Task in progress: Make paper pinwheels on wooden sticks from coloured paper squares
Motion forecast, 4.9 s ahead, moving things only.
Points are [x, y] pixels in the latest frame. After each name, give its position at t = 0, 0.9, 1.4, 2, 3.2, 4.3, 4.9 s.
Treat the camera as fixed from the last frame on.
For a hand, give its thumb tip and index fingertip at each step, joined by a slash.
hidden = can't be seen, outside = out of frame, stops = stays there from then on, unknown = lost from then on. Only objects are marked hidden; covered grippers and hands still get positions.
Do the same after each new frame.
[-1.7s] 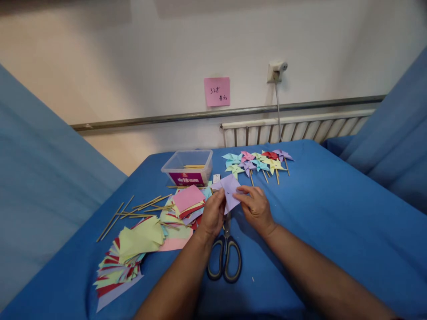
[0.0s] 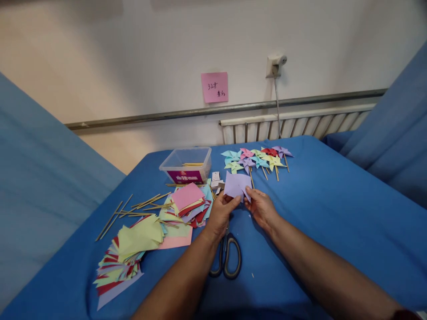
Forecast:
purple paper square (pinwheel head): [238, 187] [225, 190] [230, 191] [232, 192] [239, 204] [240, 197] [226, 192]
left hand: [240, 197]/[237, 187] [224, 190]/[222, 186] [231, 192]/[230, 189] [237, 198]/[235, 190] [238, 209]/[239, 208] [241, 199]/[239, 199] [225, 194]/[224, 188]
right hand: [246, 188]/[247, 192] [239, 200]/[237, 189] [237, 199]/[239, 204] [237, 199]/[240, 205] [236, 204]/[239, 192] [240, 195]/[245, 190] [236, 206]/[231, 200]

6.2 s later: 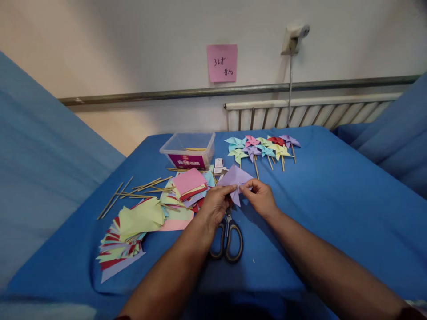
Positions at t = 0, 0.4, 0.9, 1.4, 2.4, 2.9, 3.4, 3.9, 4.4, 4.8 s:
purple paper square (pinwheel head): [236, 182] [236, 182] [235, 183] [243, 190] [230, 179] [233, 181] [238, 182] [239, 182] [237, 186] [241, 199]
left hand: [240, 187]/[236, 185] [241, 186]/[237, 187] [238, 188]/[236, 190] [241, 194]/[237, 194] [228, 179]/[225, 175] [233, 183]/[230, 179] [239, 186]/[236, 183] [240, 187]/[237, 185] [238, 190]/[237, 185] [240, 200]/[239, 198]
right hand: [240, 186]/[244, 192] [239, 186]/[243, 193] [241, 185]/[246, 180] [239, 189]/[243, 181] [245, 186]/[247, 174] [239, 190]/[239, 192] [241, 187]/[245, 192] [240, 186]/[245, 192] [243, 184]/[248, 175] [239, 195]/[240, 183]

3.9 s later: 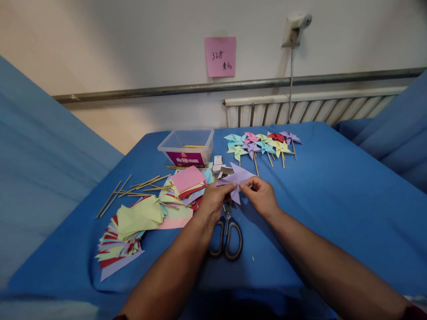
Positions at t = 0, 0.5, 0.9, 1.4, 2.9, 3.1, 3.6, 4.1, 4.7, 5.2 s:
purple paper square (pinwheel head): [238, 180] [236, 183] [240, 197] [242, 181] [234, 181] [235, 180] [235, 180] [226, 175] [209, 167] [210, 169]
left hand: [239, 185]/[236, 183] [237, 187]/[236, 183] [239, 198]/[238, 196] [245, 183]/[243, 179] [237, 183]/[235, 179] [237, 184]/[235, 180] [238, 184]/[235, 181] [227, 177]/[224, 174] [208, 168]/[207, 172] [211, 171]/[209, 170]
right hand: [239, 184]/[244, 190] [242, 182]/[248, 172] [238, 193]/[239, 180] [246, 176]/[253, 174] [242, 186]/[244, 190] [241, 185]/[244, 190] [240, 185]/[244, 191] [243, 182]/[244, 176] [226, 179]/[224, 178] [224, 180]/[222, 177]

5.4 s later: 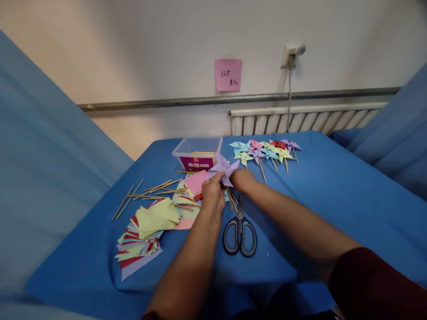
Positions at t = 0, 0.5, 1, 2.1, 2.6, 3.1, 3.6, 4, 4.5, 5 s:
purple paper square (pinwheel head): [224, 169] [226, 169] [235, 171] [236, 171] [238, 172] [241, 174] [247, 175] [249, 176] stops
small metal pin: hidden hidden [256, 189] [255, 189] [254, 187] [253, 185] [252, 182] [253, 182] hidden hidden
left hand: [226, 171]/[223, 171] [227, 171]/[224, 172] [236, 173]/[233, 173] [239, 174]/[236, 174] [242, 175]/[239, 175] [241, 176]/[238, 174] [249, 180]/[247, 181] [253, 182]/[251, 182] stops
right hand: [234, 181]/[231, 179] [249, 183]/[249, 185] [259, 189]/[256, 189] [257, 190]/[255, 192] [257, 193]/[255, 195] [257, 193]/[257, 195] [253, 183]/[253, 184] [256, 182]/[255, 183] stops

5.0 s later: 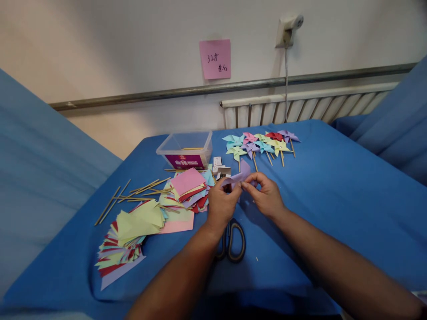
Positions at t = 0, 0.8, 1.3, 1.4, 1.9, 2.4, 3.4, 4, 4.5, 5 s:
purple paper square (pinwheel head): [239, 175] [242, 179] [242, 183] [242, 183] [241, 175] [227, 173] [203, 168] [220, 173] [228, 174] [229, 173]
wooden stick: hidden hidden hidden hidden hidden hidden [218, 185] [241, 198] [239, 201] [238, 201]
left hand: [240, 185]/[239, 184] [244, 184]/[241, 183] [245, 185]/[241, 186] [245, 185]/[241, 185] [246, 188]/[245, 177] [233, 177]/[232, 176] [203, 167]/[202, 167] [221, 172]/[219, 176] [231, 178]/[228, 179] [232, 179]/[228, 179]
right hand: [244, 184]/[246, 185] [243, 183]/[244, 186] [242, 184]/[245, 185] [243, 182]/[245, 184] [246, 179]/[246, 180] [233, 193]/[228, 182] [221, 198]/[219, 191] [237, 189]/[236, 186] [233, 188]/[234, 191] [233, 189]/[235, 193]

